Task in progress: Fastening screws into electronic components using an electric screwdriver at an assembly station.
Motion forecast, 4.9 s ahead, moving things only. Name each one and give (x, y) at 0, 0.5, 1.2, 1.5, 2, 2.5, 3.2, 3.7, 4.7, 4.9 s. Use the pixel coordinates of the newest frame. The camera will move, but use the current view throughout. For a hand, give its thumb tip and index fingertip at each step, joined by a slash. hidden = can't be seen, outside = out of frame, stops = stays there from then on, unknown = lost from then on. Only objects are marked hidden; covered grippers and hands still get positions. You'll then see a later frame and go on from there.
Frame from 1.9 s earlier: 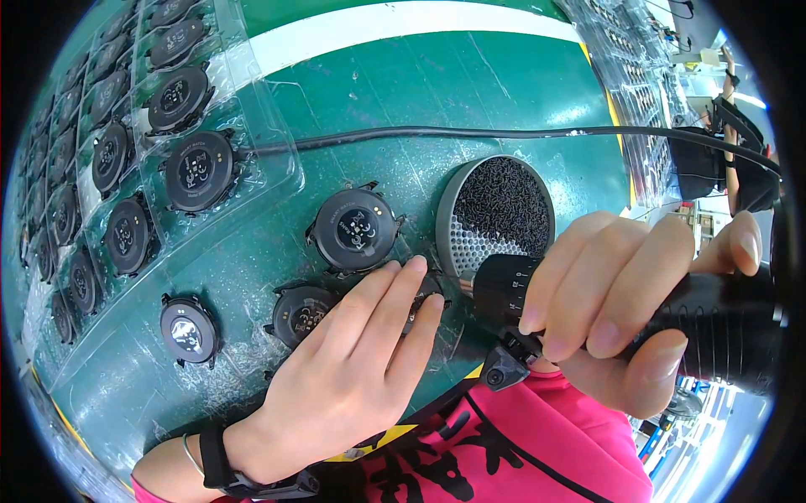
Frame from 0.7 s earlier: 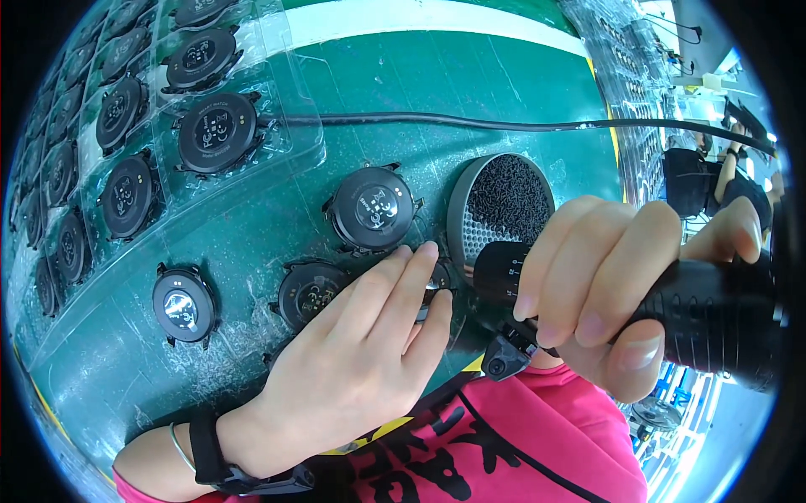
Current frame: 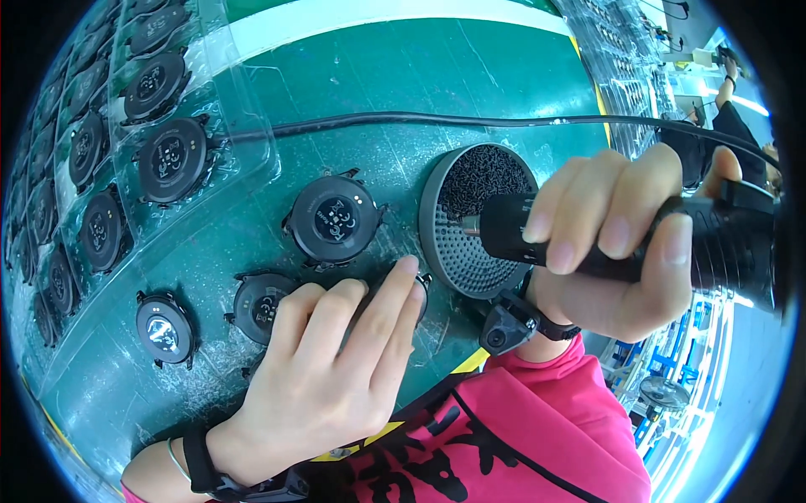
black electric screwdriver: (623, 239) (622, 246) (593, 345) (600, 331) (623, 242) (628, 248) (612, 347) (598, 349) (607, 313) (584, 308)
right hand: (696, 252)/(738, 124) (699, 272)/(744, 145) (665, 393)/(752, 201) (694, 374)/(772, 216) (697, 262)/(741, 138) (707, 274)/(748, 170) (665, 415)/(757, 279) (644, 412)/(734, 273) (673, 373)/(759, 217) (662, 364)/(741, 156)

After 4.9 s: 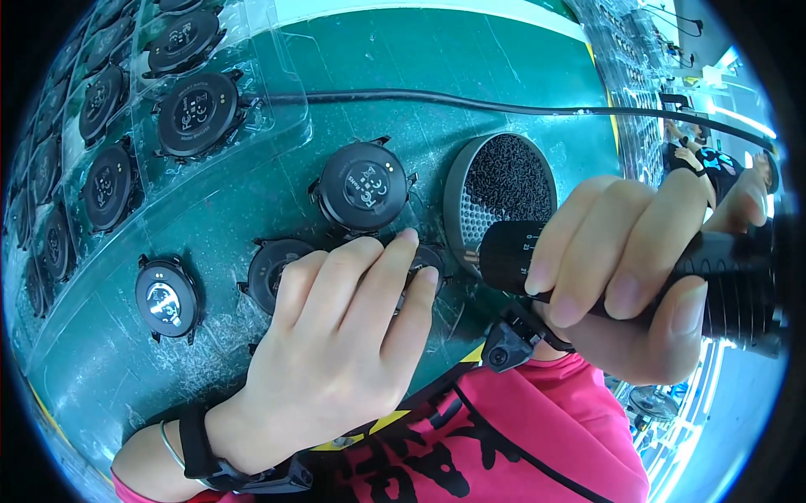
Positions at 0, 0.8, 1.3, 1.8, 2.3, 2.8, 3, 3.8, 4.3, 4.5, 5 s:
black electric screwdriver: (623, 273) (629, 279) (675, 226) (667, 229) (640, 273) (639, 319) (637, 333) (632, 338) (632, 334) (626, 343) (595, 377)
round black smartwatch body: (411, 273) (403, 271) (359, 192) stops
round black smartwatch body: (282, 275) (282, 275) (282, 275) (361, 277) (402, 259) (409, 273) (411, 277) (407, 279) (404, 278) (407, 279) (410, 275)
left hand: (394, 324)/(423, 275) (388, 320)/(419, 282) (320, 309)/(308, 237) (340, 349)/(365, 292) (376, 316)/(393, 271) (380, 318)/(419, 273) (380, 316)/(420, 287) (391, 332)/(420, 317) (387, 323)/(397, 275) (392, 321)/(396, 275) (396, 319)/(396, 276)
right hand: (692, 326)/(748, 144) (703, 317)/(766, 187) (694, 216)/(729, 118) (695, 241)/(741, 135) (707, 303)/(752, 189) (700, 364)/(758, 237) (701, 383)/(756, 256) (683, 412)/(754, 275) (663, 411)/(754, 261) (640, 420)/(754, 270) (583, 464)/(739, 366)

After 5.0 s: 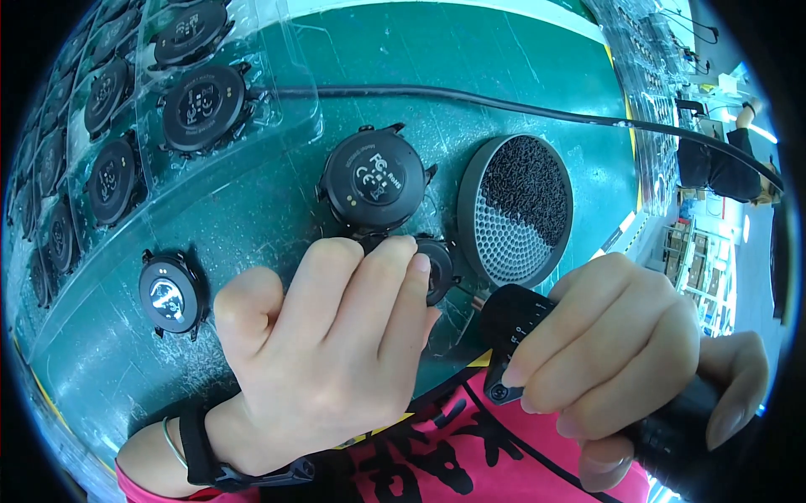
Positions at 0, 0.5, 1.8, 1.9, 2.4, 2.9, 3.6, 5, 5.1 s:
black electric screwdriver: (611, 384) (661, 289) (654, 267) (658, 265) (636, 299) (632, 309) (670, 250) (641, 343) (642, 348)
round black smartwatch body: (422, 270) (427, 277) (428, 271) (425, 270) (430, 275) (433, 289) (428, 276) (421, 290) (421, 288)
left hand: (407, 316)/(408, 272) (413, 324)/(422, 275) (396, 319)/(443, 284) (396, 318)/(442, 283) (402, 324)/(446, 290) (405, 337)/(430, 313) (405, 320)/(418, 269) (418, 327)/(427, 315) (417, 327)/(425, 315)

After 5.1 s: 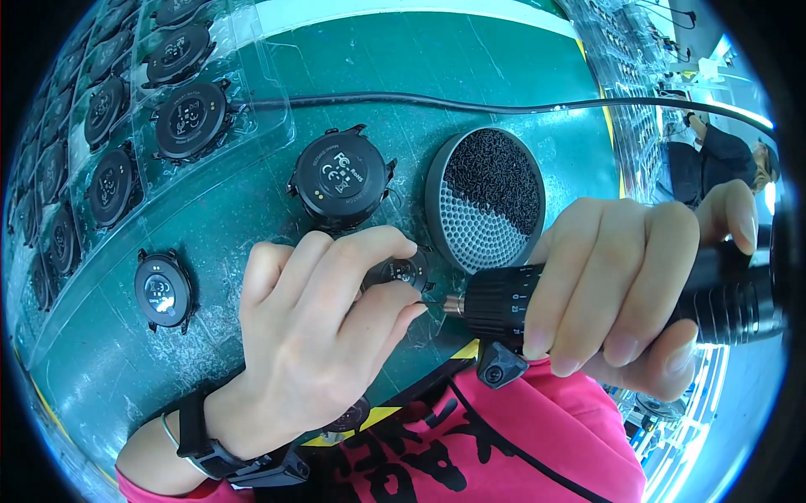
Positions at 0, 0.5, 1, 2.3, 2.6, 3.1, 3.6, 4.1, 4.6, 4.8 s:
black electric screwdriver: (617, 296) (625, 260) (622, 261) (604, 291) (595, 306) (597, 295) (619, 259) (629, 219) (624, 218) (632, 239)
left hand: (396, 312)/(400, 296) (402, 305)/(393, 293) (401, 306)/(398, 287) (398, 303)/(414, 273) (402, 306)/(415, 283) (399, 308)/(418, 278) (395, 318)/(412, 275) (385, 322)/(403, 257) (382, 318)/(399, 249) (382, 316)/(401, 248)
right hand: (670, 360)/(723, 182) (676, 322)/(749, 133) (666, 321)/(734, 121) (675, 328)/(742, 133) (664, 338)/(748, 122) (669, 310)/(745, 118) (710, 239)/(748, 137) (698, 213)/(724, 114) (701, 213)/(728, 111) (703, 226)/(734, 116)

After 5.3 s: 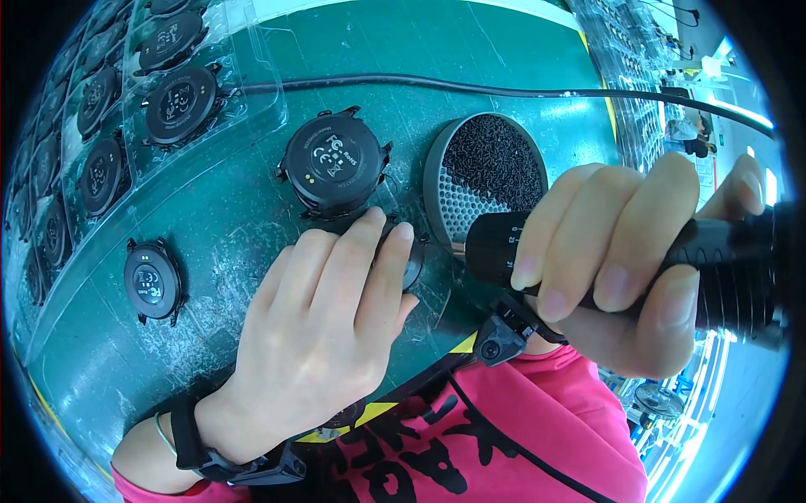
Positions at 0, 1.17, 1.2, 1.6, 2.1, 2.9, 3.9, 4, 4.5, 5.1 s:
black electric screwdriver: (623, 264) (678, 199) (684, 199) (679, 201) (678, 242) (631, 293) (567, 352) (567, 356) (492, 436) (486, 419)
round black smartwatch body: (392, 255) (332, 166) stops
round black smartwatch body: (152, 283) (152, 283) (172, 301) (310, 298) (412, 251) (409, 249) (397, 248) (397, 249) (395, 246) (406, 237)
round black smartwatch body: hidden (359, 334) (359, 334) (379, 331) (413, 333) stops
left hand: (384, 302)/(399, 233) (238, 312)/(195, 206) (224, 346)/(174, 255) (303, 355)/(318, 302) (382, 317)/(404, 274) (395, 302)/(418, 254) (395, 303)/(425, 242) (397, 304)/(425, 245) (387, 290)/(418, 241) (387, 298)/(415, 242)

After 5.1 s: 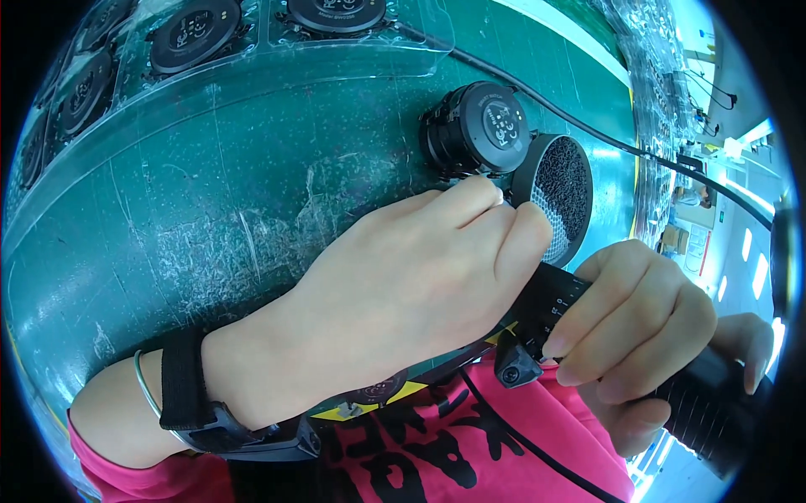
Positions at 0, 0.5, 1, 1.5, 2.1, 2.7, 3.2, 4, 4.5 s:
black electric screwdriver: (636, 358) (640, 327) (659, 312) (667, 311) (694, 242) (659, 321) (653, 324) (641, 365) (628, 359)
round black smartwatch body: (499, 215) (496, 216) (486, 222) (486, 227) (482, 233) (477, 226) stops
left hand: (460, 274)/(512, 221) (456, 276)/(508, 226) (463, 289)/(472, 262) (484, 302)/(491, 280) (441, 309)/(434, 292) (422, 360)/(432, 349) (422, 362)/(424, 348) (429, 366)/(417, 361) (439, 358)/(426, 350)
right hand: (624, 443)/(758, 361) (663, 408)/(761, 311) (713, 372)/(759, 274) (720, 360)/(758, 273) unknown

